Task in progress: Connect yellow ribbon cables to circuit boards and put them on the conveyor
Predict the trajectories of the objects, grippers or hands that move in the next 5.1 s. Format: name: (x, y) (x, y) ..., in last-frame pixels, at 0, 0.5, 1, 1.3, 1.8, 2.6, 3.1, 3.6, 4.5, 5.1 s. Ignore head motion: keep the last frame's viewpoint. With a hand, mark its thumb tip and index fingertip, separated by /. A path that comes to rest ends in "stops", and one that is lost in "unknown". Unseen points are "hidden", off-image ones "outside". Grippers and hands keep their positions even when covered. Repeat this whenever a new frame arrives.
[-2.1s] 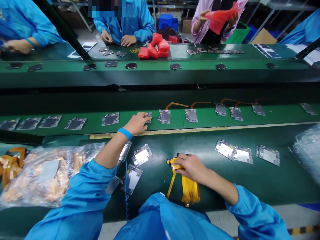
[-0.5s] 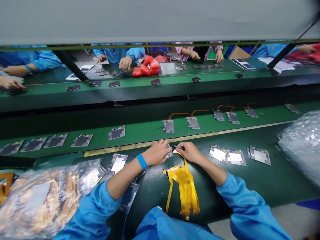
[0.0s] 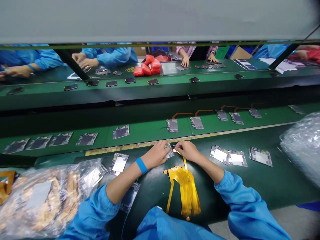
grey circuit board: (169, 151) (169, 151) (169, 150) (169, 150) (168, 150) (161, 124) stops
grey circuit board: (121, 131) (121, 131) (121, 131) (121, 131) (121, 131) (142, 129) (152, 135) (166, 151) stops
yellow ribbon cable: (185, 162) (185, 161) (185, 162) (186, 163) (187, 163) (184, 117) stops
yellow ribbon cable: hidden hidden hidden hidden hidden hidden (179, 181) (187, 168) (185, 162) (183, 162)
left hand: (166, 157)/(167, 154) (166, 157)/(168, 154) (168, 157)/(173, 153) (168, 156)/(173, 153) (166, 157)/(174, 152) (142, 135)/(144, 126) (150, 141)/(154, 129) (165, 158)/(171, 151) (166, 157)/(170, 153) (167, 158)/(169, 154)
right hand: (176, 148)/(175, 150) (175, 148)/(175, 150) (175, 148)/(175, 151) (173, 147)/(173, 149) (175, 148)/(174, 150) (173, 178)/(172, 173) (175, 174)/(174, 177) (178, 157)/(180, 159) (176, 149)/(178, 152) (176, 150)/(176, 152)

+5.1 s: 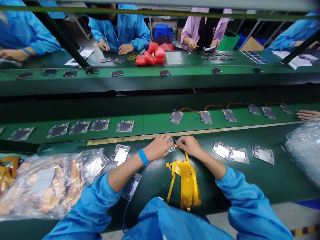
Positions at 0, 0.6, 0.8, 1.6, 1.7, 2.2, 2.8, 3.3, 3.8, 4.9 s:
grey circuit board: (170, 145) (171, 145) (171, 144) (168, 132) (163, 122) (169, 121) stops
grey circuit board: (125, 126) (125, 126) (125, 126) (125, 126) (125, 126) (143, 125) (167, 143) stops
yellow ribbon cable: (186, 156) (188, 157) (189, 159) (183, 129) (178, 111) stops
yellow ribbon cable: hidden hidden hidden hidden hidden hidden (185, 168) (187, 168) (184, 155) (184, 155)
left hand: (168, 152)/(170, 147) (170, 151)/(175, 147) (170, 150)/(174, 147) (165, 138)/(166, 127) (161, 128)/(158, 116) (140, 131)/(147, 122) (163, 148)/(166, 139) (165, 150)/(170, 146) (165, 150)/(167, 145) (166, 150)/(167, 146)
right hand: (177, 144)/(177, 145) (176, 143)/(176, 145) (176, 142)/(174, 144) (184, 140)/(184, 143) (184, 144)/(183, 146) (175, 170)/(177, 168) (179, 159)/(180, 162) (178, 152)/(178, 154) (175, 142)/(176, 145) (175, 143)/(175, 145)

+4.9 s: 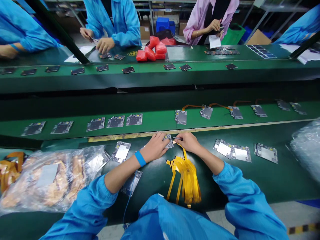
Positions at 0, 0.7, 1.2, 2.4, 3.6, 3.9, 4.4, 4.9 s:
grey circuit board: (169, 141) (168, 140) (168, 140) (186, 117) stops
grey circuit board: (134, 119) (134, 119) (134, 119) (153, 119) (175, 140) (173, 140) stops
yellow ribbon cable: (185, 153) (184, 152) (186, 156) (213, 115) stops
yellow ribbon cable: hidden hidden hidden hidden (180, 163) (184, 160) (186, 160) (186, 153)
left hand: (167, 147)/(168, 144) (169, 147)/(173, 143) (169, 147)/(172, 144) (154, 126)/(159, 117) (172, 145)/(176, 136) (168, 146)/(173, 139) (168, 145)/(171, 142) (167, 146)/(170, 143)
right hand: (176, 140)/(175, 143) (175, 141)/(175, 142) (173, 141)/(173, 141) (177, 168)/(176, 163) (180, 155)/(180, 153) (181, 147)/(181, 149) (179, 151)/(179, 148) (179, 139)/(178, 141)

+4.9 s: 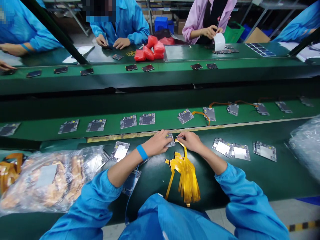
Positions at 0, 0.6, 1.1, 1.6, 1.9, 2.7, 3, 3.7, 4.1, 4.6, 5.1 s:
grey circuit board: (170, 140) (170, 140) (169, 141) (169, 141) (170, 141) (170, 144) (171, 145) (174, 144) (195, 118) stops
grey circuit board: (147, 119) (147, 119) (147, 119) (147, 119) (147, 119) (147, 119) (147, 119) (147, 119) (165, 119) (180, 119) (170, 143)
yellow ribbon cable: (186, 152) (184, 152) (184, 152) (185, 152) (185, 152) (189, 165) (189, 164) (191, 155) (203, 108) stops
yellow ribbon cable: hidden hidden hidden hidden hidden hidden hidden hidden hidden (182, 168) (187, 160)
left hand: (166, 145)/(169, 143) (167, 146)/(169, 143) (167, 146)/(169, 144) (167, 146)/(170, 144) (167, 147)/(171, 144) (169, 145)/(176, 142) (168, 145)/(175, 143) (166, 145)/(175, 141) (181, 116)/(182, 107) (175, 124)/(179, 113) (167, 149)/(172, 138)
right hand: (178, 139)/(177, 140) (178, 139)/(178, 141) (178, 139)/(177, 140) (178, 139)/(178, 141) (177, 139)/(177, 141) (176, 137)/(174, 139) (177, 138)/(176, 140) (189, 144)/(187, 145) (192, 150)/(188, 149) (177, 157)/(178, 155) (182, 149)/(181, 151)

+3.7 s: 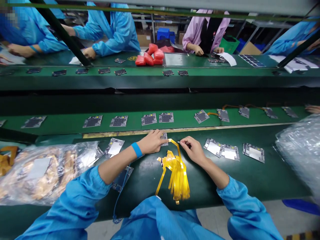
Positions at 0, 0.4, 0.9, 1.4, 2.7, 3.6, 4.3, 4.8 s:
grey circuit board: (163, 139) (181, 113) stops
grey circuit board: (166, 117) (169, 118) (172, 118) (163, 140) (162, 140) (161, 140) stops
yellow ribbon cable: (178, 148) (187, 104) stops
yellow ribbon cable: hidden hidden (172, 164) (174, 155) (175, 149) (174, 150) (175, 153) (172, 146)
left hand: (159, 145)/(169, 141) (176, 117)/(177, 109) (170, 125)/(174, 115) (160, 148)/(166, 137) (162, 147)/(166, 143) (164, 147)/(170, 143) (165, 146)/(171, 144) (160, 146)/(164, 140)
right hand: (181, 143)/(180, 145) (184, 149)/(180, 148) (170, 157)/(171, 155) (174, 148)/(174, 151) (173, 141)/(174, 142) (173, 141)/(173, 142) (172, 140)/(171, 142) (176, 131)/(176, 128)

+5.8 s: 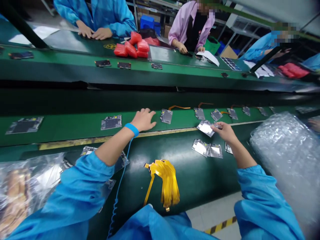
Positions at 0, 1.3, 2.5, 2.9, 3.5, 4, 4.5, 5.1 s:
grey circuit board: (206, 128) (210, 135) stops
grey circuit board: hidden (147, 144) (148, 143) (149, 143) (150, 143) (150, 141) (150, 139) (130, 117)
grey circuit board: (111, 123) (111, 123) (111, 123) (111, 123) (111, 123) (111, 123) (111, 123) (153, 120)
yellow ribbon cable: hidden (164, 169) (166, 151) (167, 151) (166, 151) (168, 155) (167, 143) (145, 107)
left hand: (155, 122)/(155, 113) (144, 150)/(152, 145) (147, 150)/(148, 145) (147, 150)/(149, 145) (149, 147)/(155, 145) (149, 148)/(154, 146) (144, 146)/(150, 137) (150, 126)/(154, 120)
right hand: (209, 126)/(214, 127) (162, 161)/(163, 162) (158, 140)/(160, 144) (158, 141)/(159, 143) (158, 141)/(158, 143) (156, 141)/(155, 142) (167, 135)/(167, 136) (159, 162)/(157, 164)

